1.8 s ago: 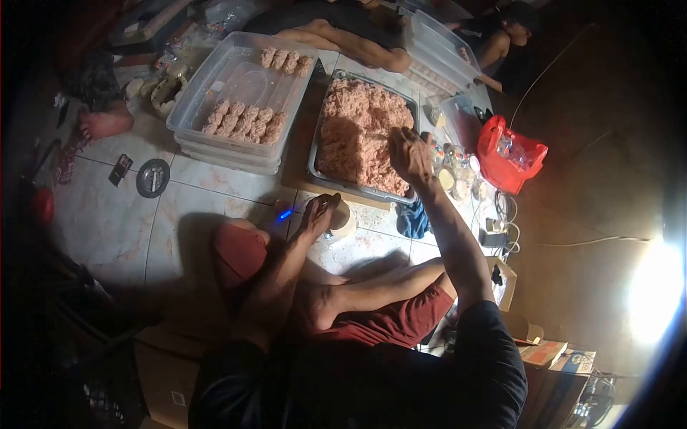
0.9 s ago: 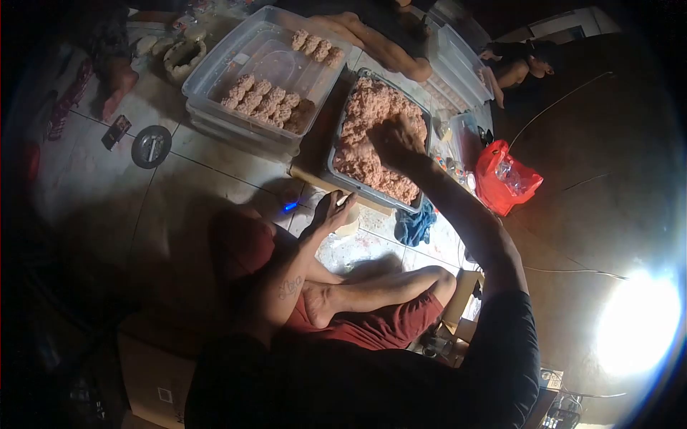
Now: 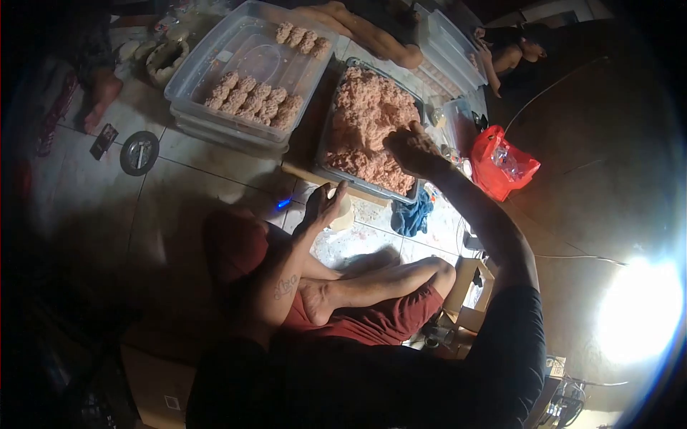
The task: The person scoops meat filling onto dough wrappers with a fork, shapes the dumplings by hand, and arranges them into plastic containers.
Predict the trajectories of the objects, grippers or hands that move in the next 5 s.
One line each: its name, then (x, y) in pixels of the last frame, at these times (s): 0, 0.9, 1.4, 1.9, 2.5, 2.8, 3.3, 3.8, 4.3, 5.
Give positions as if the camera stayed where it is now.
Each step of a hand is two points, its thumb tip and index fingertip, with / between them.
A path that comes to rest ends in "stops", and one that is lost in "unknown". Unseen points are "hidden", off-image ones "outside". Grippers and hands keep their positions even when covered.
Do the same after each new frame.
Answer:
metal fork: hidden hidden (390, 155) (397, 210) (392, 233) (389, 245) (381, 254) (398, 238) (381, 249) (387, 256)
dumpling with round wrapper and meat filling: hidden hidden hidden (395, 202) (351, 228) (360, 246) (358, 236) (351, 238) (353, 236) (349, 242)
left hand: (347, 185)/(332, 187) (355, 186)/(346, 195) (358, 210)/(347, 199) (358, 180)/(401, 188) (325, 201)/(372, 205) (334, 206)/(384, 228) (328, 209)/(368, 207) (336, 200)/(372, 208) (323, 207)/(369, 199) (324, 203)/(375, 203)
right hand: (394, 144)/(394, 145) (410, 142)/(409, 145) (403, 154)/(400, 155) (409, 221)/(410, 215) (391, 264)/(384, 251) (401, 261)/(391, 251) (386, 263)/(386, 260) (409, 251)/(411, 249) (386, 254)/(381, 253) (396, 264)/(391, 252)

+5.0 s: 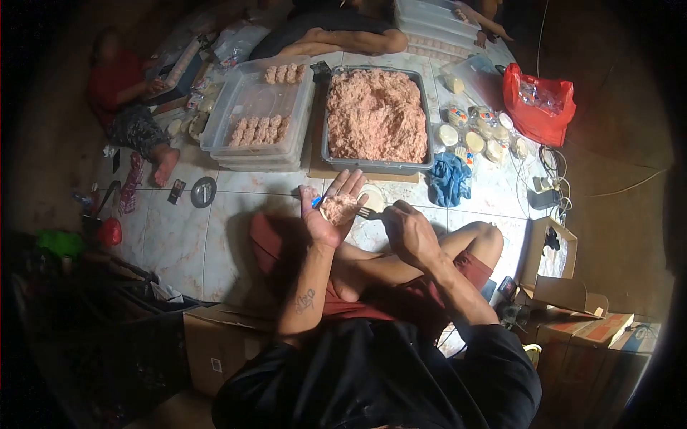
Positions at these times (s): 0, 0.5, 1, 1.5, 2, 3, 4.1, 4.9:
metal fork: (376, 214) (378, 214) (384, 196) (385, 215) (392, 216) (377, 219) (388, 221) (417, 158)
dumpling with round wrapper and meat filling: (338, 209) (342, 211) (371, 215) (355, 200) (355, 200) (358, 205) (361, 206) (351, 207)
left hand: (304, 182)/(352, 171) (316, 185)/(354, 180) (350, 194)/(366, 187) (369, 206)/(368, 195) (379, 211)/(358, 192) (384, 215)/(366, 196) (381, 214)/(369, 204) (375, 224)/(361, 209)
right hand: (389, 222)/(379, 210) (397, 222)/(391, 217) (384, 209)/(382, 217) (391, 223)/(385, 227) (397, 228)/(387, 226) (391, 238)/(381, 228) (410, 229)/(403, 222) (423, 162)/(419, 161)

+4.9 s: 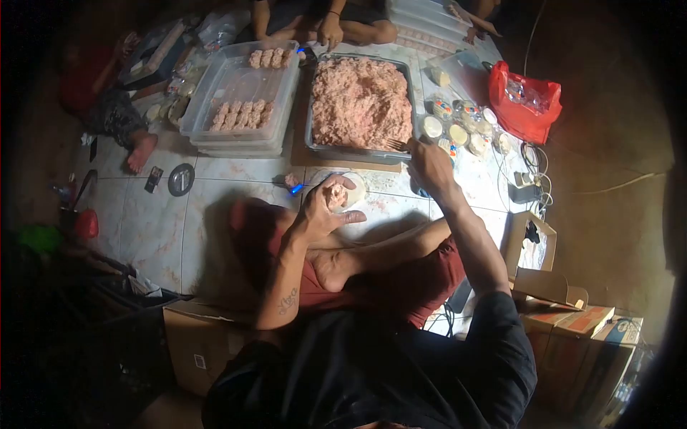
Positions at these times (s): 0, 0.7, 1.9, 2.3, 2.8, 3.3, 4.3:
metal fork: (405, 147) (388, 196) (362, 206) (378, 197) (383, 199) (374, 198) (372, 125)
dumpling with round wrapper and meat filling: (337, 195) (336, 191) (339, 197) (336, 201) (335, 202) (337, 200) (312, 196)
left hand: (362, 213)/(348, 197) (364, 207)/(353, 189) (357, 206)/(347, 193) (361, 211)/(350, 199) (356, 214)/(348, 196) (360, 209)/(343, 201) (334, 190)/(334, 194)
right hand: (411, 151)/(407, 151) (397, 208)/(398, 209) (383, 212)/(385, 212) (390, 213)/(388, 213) (389, 216)/(386, 213) (386, 208)/(387, 208) (364, 156)/(361, 135)

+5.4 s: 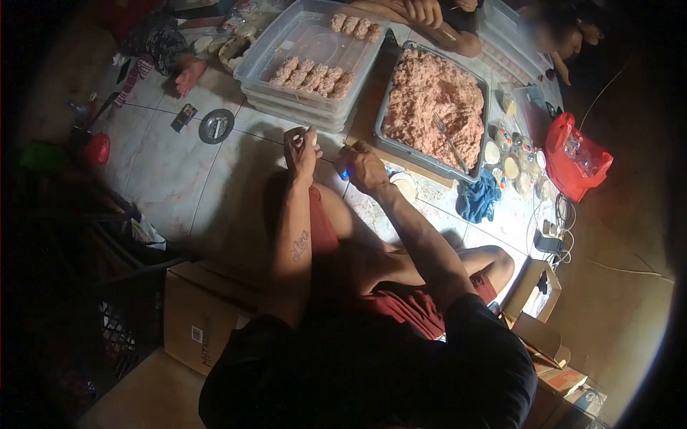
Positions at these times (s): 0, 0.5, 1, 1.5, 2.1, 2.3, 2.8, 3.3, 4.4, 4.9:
dumpling with round wrapper and meat filling: (302, 140) (296, 128) (306, 127) (288, 136) (291, 124) (292, 120) (268, 125) (261, 65) (254, 76) (254, 76)
shaped meat dumpling: (342, 161) (342, 161) (342, 161) (336, 130) (253, 74) (266, 79) stops
left hand: (313, 130)/(306, 132) (311, 119)/(296, 118) (323, 124)/(304, 123) (306, 120)/(297, 127) (295, 115)/(303, 118) (278, 122)/(295, 117) (249, 144)/(257, 117) (269, 125)/(271, 120) (272, 118)/(278, 113) (300, 120)/(306, 120)
right hand: (348, 163)/(343, 154) (381, 196)/(386, 176) (376, 180)/(378, 167) (326, 131)/(320, 119) (253, 71)/(247, 71) (259, 71)/(252, 65) (281, 114)/(275, 103) (266, 67)/(267, 64) (281, 83)/(279, 81) (462, 218)/(469, 206)

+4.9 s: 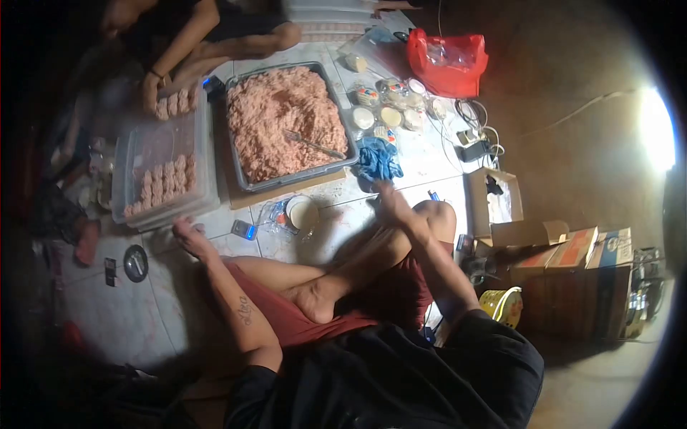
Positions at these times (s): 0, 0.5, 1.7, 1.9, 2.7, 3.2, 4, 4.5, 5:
blue cloth: (377, 161) (377, 150) (407, 158) (397, 147) (385, 167) stops
dark cigarette pack: (111, 271) (111, 271) (111, 271) (111, 271) (111, 271) (111, 271) (105, 272) (84, 279) (58, 271)
left hand: (181, 221)/(189, 215) (386, 187)/(364, 175) (418, 174)/(406, 175) (393, 184)/(389, 172) (273, 130)/(305, 121) (232, 230)/(253, 227) (115, 278)/(104, 272) (98, 280)/(83, 282) (136, 272)/(132, 272)
right hand: (367, 199)/(366, 184) (391, 148)/(391, 150) (417, 139)/(421, 139) (401, 152)/(413, 143) (425, 171)/(419, 163) (408, 186)/(417, 194) (414, 179)/(416, 191) (412, 171)/(412, 183) (420, 171)/(420, 183)

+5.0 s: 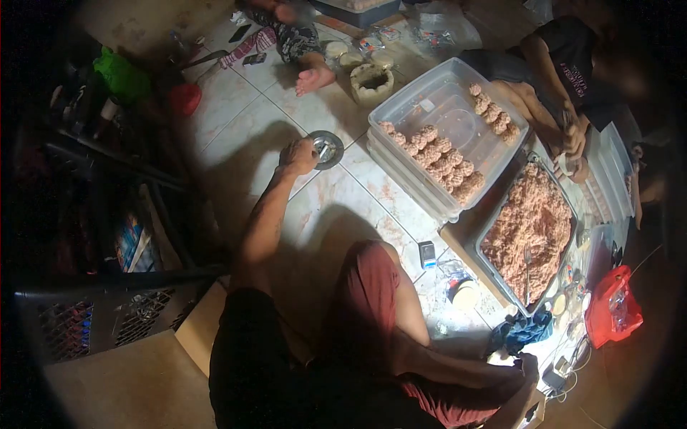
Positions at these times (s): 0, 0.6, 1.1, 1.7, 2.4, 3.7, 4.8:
metal fork: (526, 271) (526, 271) (526, 271) (526, 271) (526, 271) (537, 255) (531, 285)
blue cloth: (521, 331) (521, 331) (521, 331) (521, 331) (524, 348) (520, 354) (520, 354)
left hand: (316, 157)/(311, 151) (323, 162)/(312, 152) (315, 168)/(307, 153) (266, 165)/(262, 157) (456, 301)/(462, 288) (468, 310)/(474, 304) (473, 285)/(466, 276)
right hand: (531, 359)/(521, 364) (527, 361)/(518, 366) (527, 360)/(518, 365) (521, 356)/(513, 363) (541, 339)/(542, 336) (550, 264)/(549, 262) (548, 287)/(544, 285)

